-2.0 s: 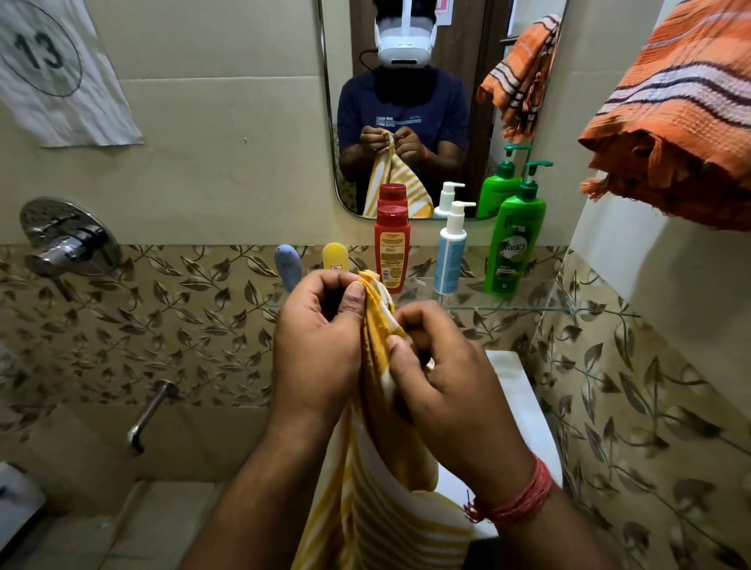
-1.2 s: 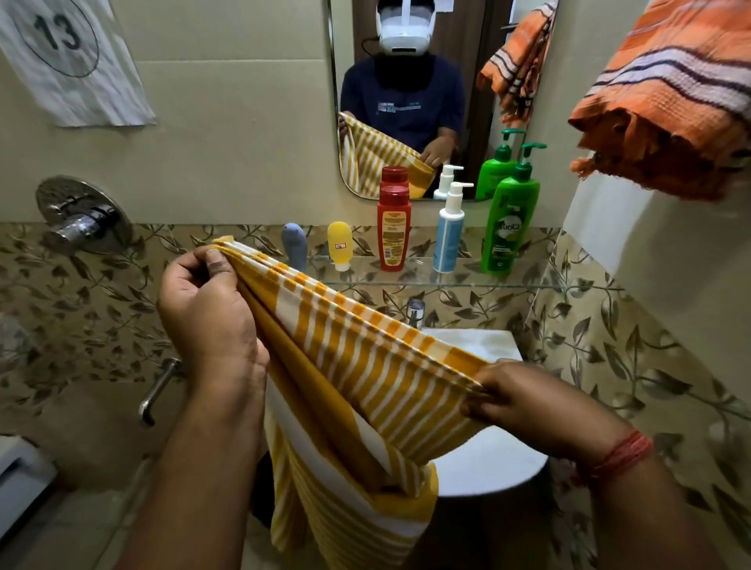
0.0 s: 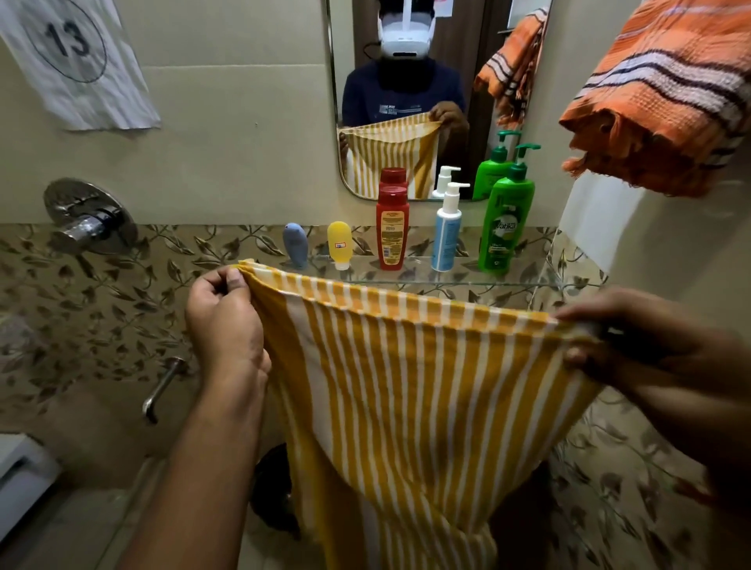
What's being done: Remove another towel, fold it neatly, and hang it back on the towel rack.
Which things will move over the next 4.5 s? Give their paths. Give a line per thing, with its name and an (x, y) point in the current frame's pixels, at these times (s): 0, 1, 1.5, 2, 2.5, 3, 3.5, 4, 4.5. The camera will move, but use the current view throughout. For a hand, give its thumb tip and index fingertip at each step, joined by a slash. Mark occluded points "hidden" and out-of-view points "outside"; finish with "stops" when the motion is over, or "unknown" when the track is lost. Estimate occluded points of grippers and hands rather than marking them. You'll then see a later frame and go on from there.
yellow and white striped towel: (405, 417) (402, 413) (398, 397) (414, 386) (421, 379) (421, 381) (404, 375) (396, 386) (398, 382)
left hand: (227, 270)/(235, 267) (246, 273)/(250, 268) (246, 269)/(248, 263) (265, 261)/(269, 256) (273, 253)/(269, 246) (282, 273)/(307, 265) (356, 263)/(378, 252) (397, 281)/(407, 264) (397, 283)/(408, 272)
right hand: (569, 351)/(543, 322) (544, 330)/(536, 327) (545, 315)/(528, 304) (560, 285)/(558, 305) (564, 279)/(550, 268) (569, 286)/(547, 287) (474, 289)/(465, 293) (401, 280)/(413, 243) (409, 275)/(409, 268)

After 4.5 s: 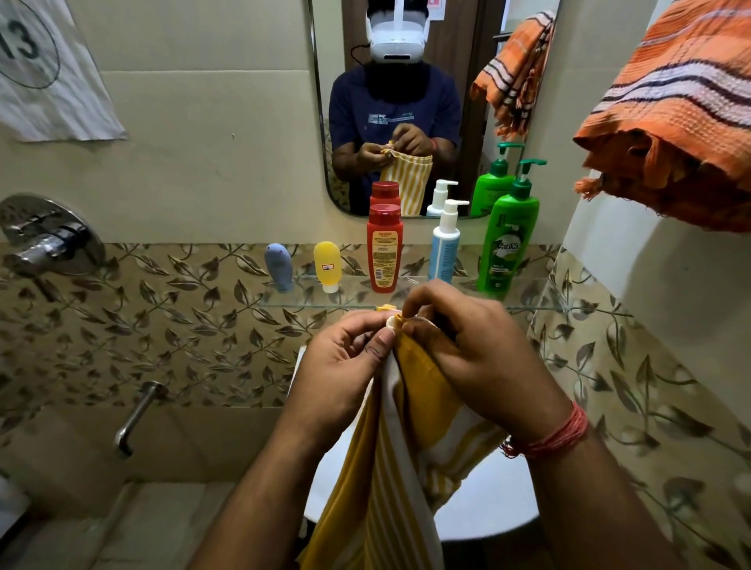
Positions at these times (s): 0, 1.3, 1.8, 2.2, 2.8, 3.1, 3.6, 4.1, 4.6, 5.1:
yellow and white striped towel: (393, 458) (389, 439) (435, 426) (420, 437) (425, 445) (440, 450) (437, 431) (465, 417) (426, 458) (436, 456)
left hand: (391, 332)/(403, 317) (363, 308)/(376, 307) (356, 280)/(368, 278) (351, 282)/(362, 277) (332, 273)/(337, 279) (333, 274)/(334, 280) (358, 237)/(314, 224) (428, 351)/(419, 328) (357, 365)/(399, 373) (405, 366)/(398, 345)
right hand: (405, 323)/(405, 315) (440, 404)/(452, 382) (473, 346)/(486, 341) (508, 317)/(508, 332) (506, 316)/(502, 282) (514, 304)/(546, 244) (562, 272)/(590, 240) (533, 279)/(529, 238) (487, 349)/(474, 325) (489, 363)/(494, 319)

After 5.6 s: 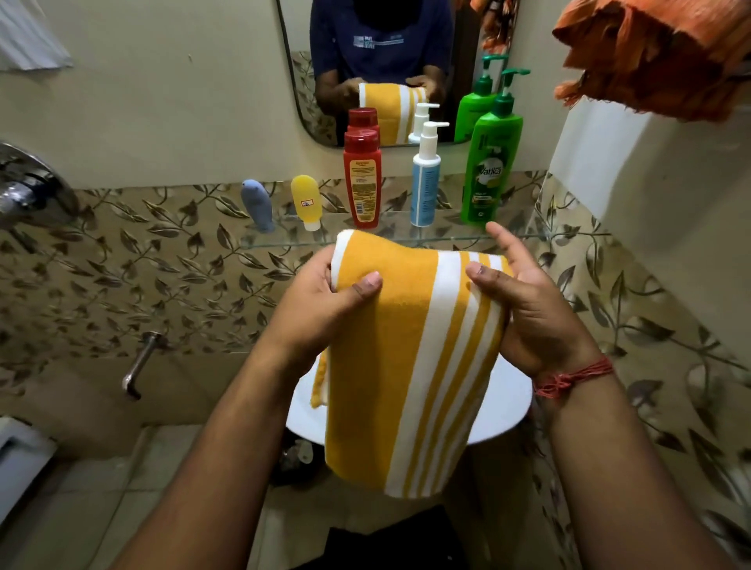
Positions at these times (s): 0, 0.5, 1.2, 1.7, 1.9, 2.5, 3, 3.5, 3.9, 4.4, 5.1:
yellow and white striped towel: (405, 362) (395, 332) (383, 305) (405, 316) (414, 320) (619, 269) outside outside outside outside outside
left hand: (381, 272)/(369, 246) (341, 221)/(318, 202) (329, 193)/(317, 180) (363, 224)/(357, 180) (372, 213)/(369, 201) outside unknown
right hand: (464, 273)/(483, 222) (445, 256)/(488, 194) (457, 229)/(483, 180) (476, 249)/(475, 203) (495, 243)/(489, 228) outside unknown

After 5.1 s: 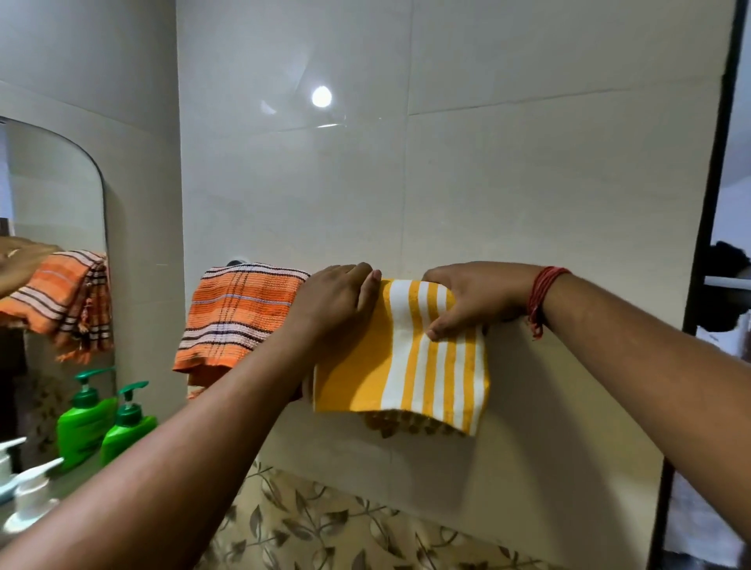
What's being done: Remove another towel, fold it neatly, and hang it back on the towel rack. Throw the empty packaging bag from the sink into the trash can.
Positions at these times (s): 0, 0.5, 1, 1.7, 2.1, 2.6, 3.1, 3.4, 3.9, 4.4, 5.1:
yellow and white striped towel: (401, 355) (396, 349) (389, 343) (389, 343) hidden hidden hidden hidden hidden hidden hidden
left hand: (375, 271)/(364, 285) (370, 368)/(345, 317) (328, 515)/(307, 463) outside outside outside outside outside unknown
right hand: (423, 334)/(419, 301) (467, 356)/(491, 316) (383, 511)/(407, 463) outside outside outside outside outside outside unknown

